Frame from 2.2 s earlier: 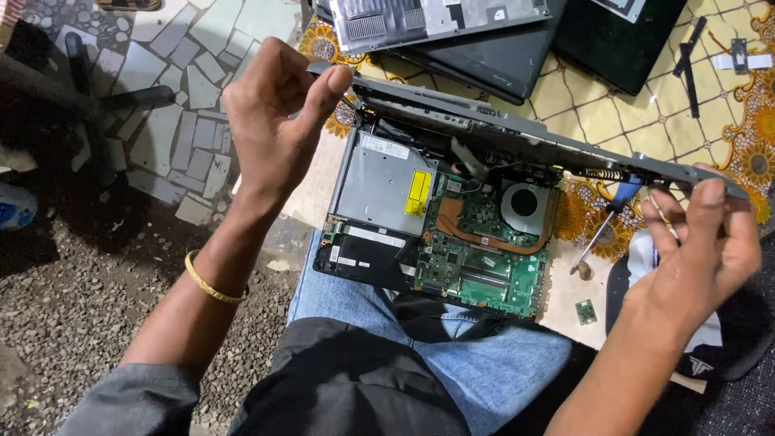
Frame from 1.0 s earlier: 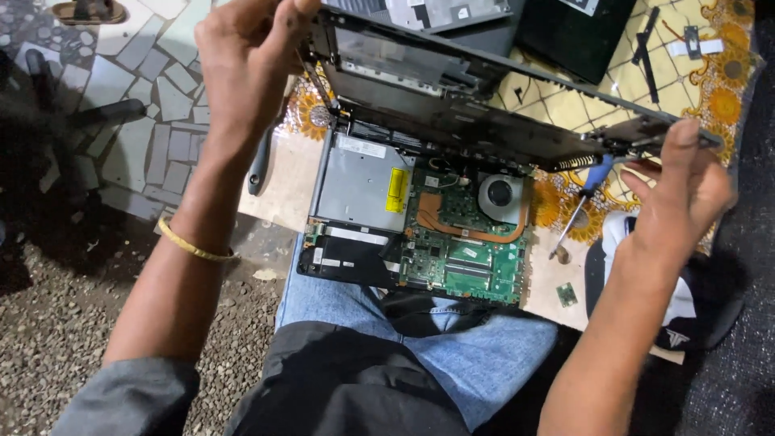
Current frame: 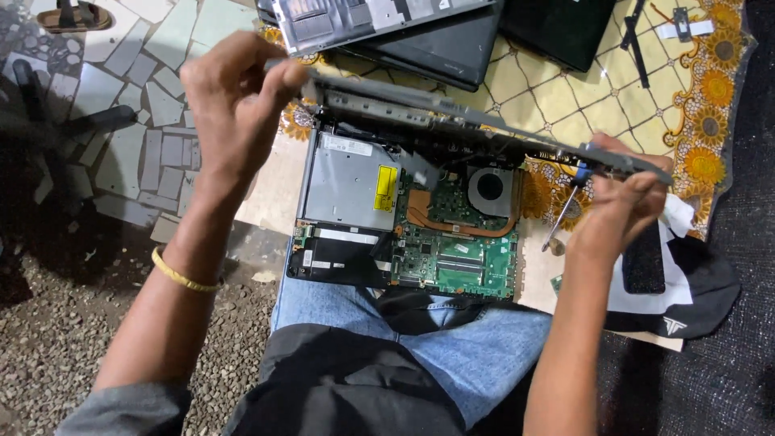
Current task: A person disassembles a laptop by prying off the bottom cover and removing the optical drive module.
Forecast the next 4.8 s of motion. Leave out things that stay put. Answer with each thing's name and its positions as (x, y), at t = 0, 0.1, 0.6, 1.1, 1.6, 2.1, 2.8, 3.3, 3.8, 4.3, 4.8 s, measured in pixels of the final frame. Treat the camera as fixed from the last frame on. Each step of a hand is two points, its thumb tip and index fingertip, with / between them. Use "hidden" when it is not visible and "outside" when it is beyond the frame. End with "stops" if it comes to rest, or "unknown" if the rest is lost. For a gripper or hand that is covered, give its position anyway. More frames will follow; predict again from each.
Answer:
grey laptop bottom cover: (466, 121) (461, 139) (448, 160) (425, 194) (421, 205) (416, 205) (448, 180) (488, 108) (414, 211) (392, 208) (330, 244)
small black rectangular module: (419, 168) (429, 186) (440, 219) (444, 228) (455, 247) (452, 246) (464, 199) (476, 147) (416, 249) (402, 248) (451, 245)
left hand: (303, 69)/(289, 80) (294, 112)/(287, 102) (306, 152)/(299, 131) (297, 268)/(310, 189) (297, 280)/(310, 202) (304, 292)/(311, 221) (308, 219)/(318, 152) outside (326, 173)/(309, 176) (397, 258)/(396, 239) (432, 257)/(434, 219)
right hand: (648, 172)/(627, 164) (653, 190)/(622, 166) (638, 229)/(617, 181) (582, 301)/(566, 227) (541, 310)/(554, 238) (529, 293)/(542, 245) (619, 257)/(622, 205) (733, 120)/outside (597, 231)/(587, 204) (554, 228)/(558, 209) (484, 237)/(490, 217)

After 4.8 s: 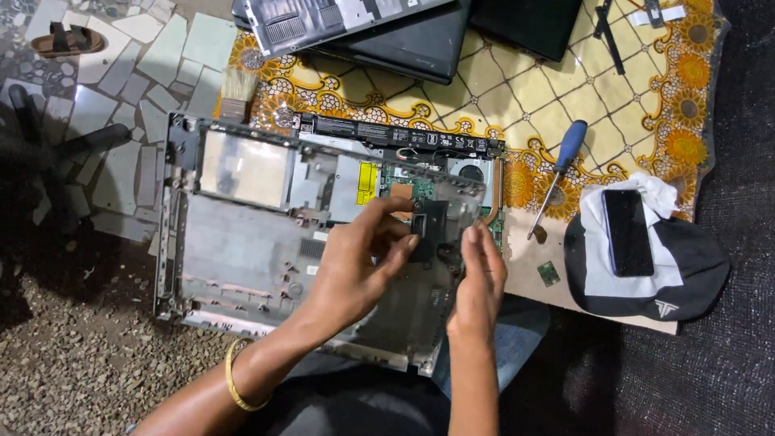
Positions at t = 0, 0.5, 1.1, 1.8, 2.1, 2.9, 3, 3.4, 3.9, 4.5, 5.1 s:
grey laptop bottom cover: (315, 240) (312, 255) (307, 270) (314, 265) (314, 265) (307, 293) (306, 294) (295, 287) (295, 269) (306, 269) (367, 265)
small black rectangular module: (427, 230) (424, 233) (427, 231) (424, 239) (419, 234) (419, 241) (419, 241) (413, 223) (409, 226) (401, 238) (314, 245)
left hand: (410, 242)/(410, 206) (401, 252)/(397, 194) (408, 244)/(403, 205) (415, 258)/(399, 229) (417, 254)/(394, 223) (385, 222)/(403, 226) (384, 229)/(403, 235) (390, 246)/(414, 240) (396, 235)/(389, 209) (381, 248)/(388, 205) (300, 257)/(310, 207)
right hand: (463, 223)/(470, 206) (450, 247)/(451, 224) (443, 250)/(440, 237) (448, 246)/(451, 226) (448, 247)/(452, 227) (444, 252)/(438, 227) (441, 251)/(435, 227) (447, 250)/(443, 225) (438, 243)/(441, 219) (443, 253)/(432, 237) (503, 257)/(495, 232)

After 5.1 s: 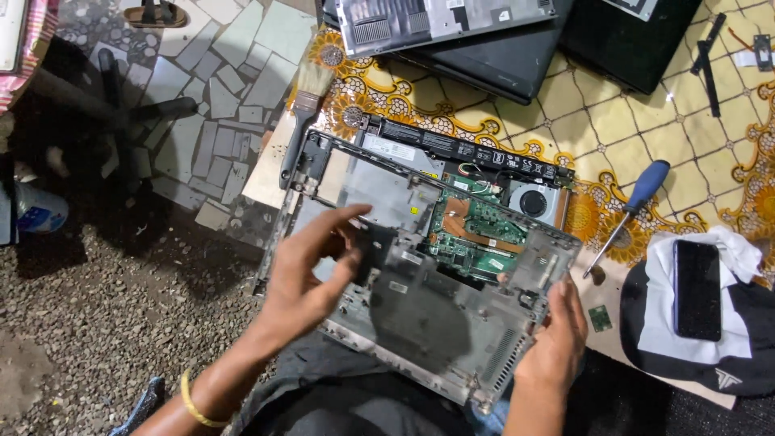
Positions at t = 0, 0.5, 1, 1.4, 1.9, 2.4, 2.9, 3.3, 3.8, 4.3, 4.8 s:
grey laptop bottom cover: (409, 269) (415, 280) (371, 287) (380, 284) (378, 281) (377, 280) (378, 271) stops
small black rectangular module: (369, 246) (396, 191) (535, 263) (530, 249) (544, 251) (565, 247) (545, 256) (532, 263) (529, 260) (521, 267) (511, 260)
left hand: (354, 256)/(370, 207) (389, 194)/(369, 127) (576, 256)/(573, 232) (532, 245)/(544, 234) (562, 238)/(581, 216) (580, 224)/(610, 226) (526, 286)/(541, 297) (506, 300)/(524, 300) (505, 290)/(522, 286) (497, 284)/(541, 236) (497, 276)/(523, 235)
right hand: (557, 287)/(550, 258) (554, 294)/(547, 275) (519, 286)/(510, 263) (527, 287)/(520, 256) (526, 278)/(526, 254) (525, 281)/(528, 256) (543, 289)/(530, 265) (536, 289)/(536, 273) (534, 288)/(538, 271) (528, 287)/(525, 263) (529, 278)/(527, 255)

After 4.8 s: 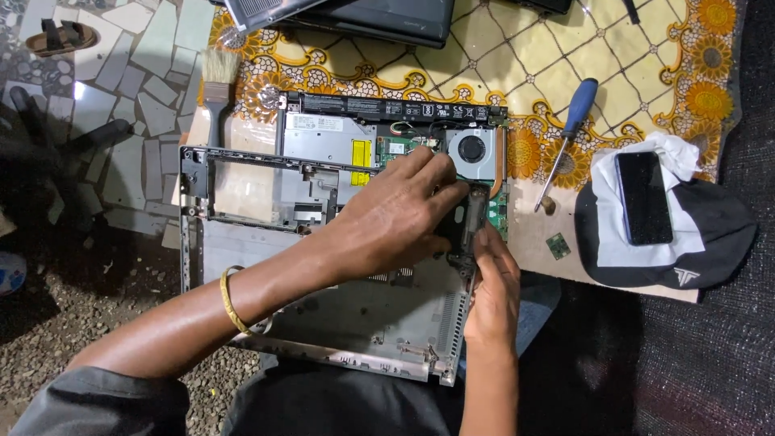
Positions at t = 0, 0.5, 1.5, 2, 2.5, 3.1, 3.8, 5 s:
grey laptop bottom cover: (329, 262) (331, 262) (339, 253) (362, 223) (374, 210) (428, 127) (385, 154) (377, 170)
small black rectangular module: (453, 220) (451, 220) (460, 221) (504, 190) (530, 193) hidden hidden hidden
left hand: (443, 239)/(459, 193) (426, 207)/(452, 192) (401, 249)/(428, 229) (232, 214)/(234, 221) (233, 198)/(229, 177) (162, 103)/(201, 110) (241, 162)/(237, 140) (271, 196)/(253, 164)
right hand: (478, 235)/(475, 212) (473, 232)/(470, 211) (494, 240)/(492, 225) (532, 212)/(527, 196) (538, 181)/(556, 164) (662, 153)/(697, 157) (565, 228)/(574, 220) (488, 234)/(491, 219)

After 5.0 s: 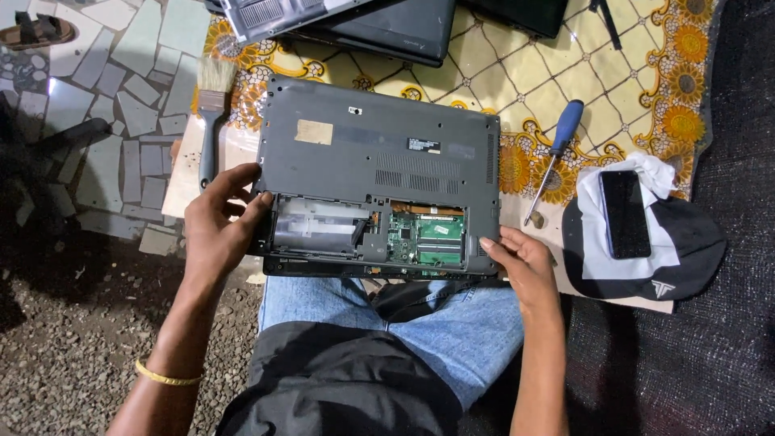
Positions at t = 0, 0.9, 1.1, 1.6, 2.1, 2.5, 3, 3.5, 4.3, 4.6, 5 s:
grey laptop bottom cover: (378, 176) (383, 187) stops
left hand: (271, 199)/(254, 166) (275, 213)/(263, 186) (274, 215)/(263, 188) (283, 226)/(272, 197) (276, 221)/(272, 198) (273, 222)/(269, 201) (271, 220)/(268, 200) (273, 222)/(272, 198) (335, 149)/(324, 114) (338, 143)/(311, 96) (308, 143)/(313, 103)
right hand: (483, 241)/(486, 227) (481, 247)/(499, 230) (485, 248)/(503, 231) (494, 252)/(513, 234) (492, 252)/(513, 234) (489, 251)/(510, 233) (489, 249)/(508, 231) (491, 250)/(510, 233) (472, 129)/(497, 105) (461, 132)/(484, 109) (453, 136)/(487, 106)

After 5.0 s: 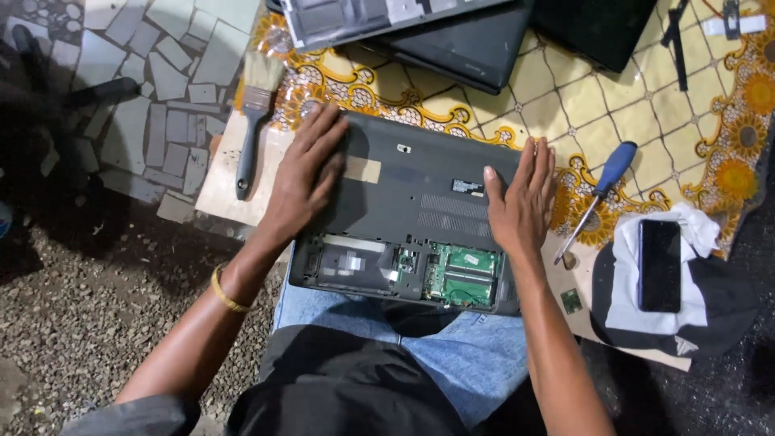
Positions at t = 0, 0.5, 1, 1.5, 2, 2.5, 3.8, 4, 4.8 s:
grey laptop bottom cover: (417, 211) (420, 210) (439, 205) (446, 182) (435, 177) (450, 174) (484, 181) (470, 179) (435, 173)
laptop body with exposed motherboard: (414, 241) (414, 241) (435, 237) (438, 216) (431, 207) (447, 202) (473, 209) (459, 207) (417, 198)
left hand: (341, 160)/(352, 121) (321, 264)/(340, 245) (324, 248)/(347, 229) (324, 220)/(313, 160) (318, 214)/(307, 155) (390, 203)/(380, 178) (320, 238)/(327, 196) (306, 238)/(319, 195) (296, 225)/(291, 155)
right hand: (490, 168)/(530, 139) (495, 166)/(537, 138) (510, 156)/(544, 129) (675, 242)/(594, 203) (679, 237)/(621, 218) (670, 220)/(622, 213) (743, 195)/(676, 181) (721, 182)/(700, 180) (433, 218)/(437, 196)

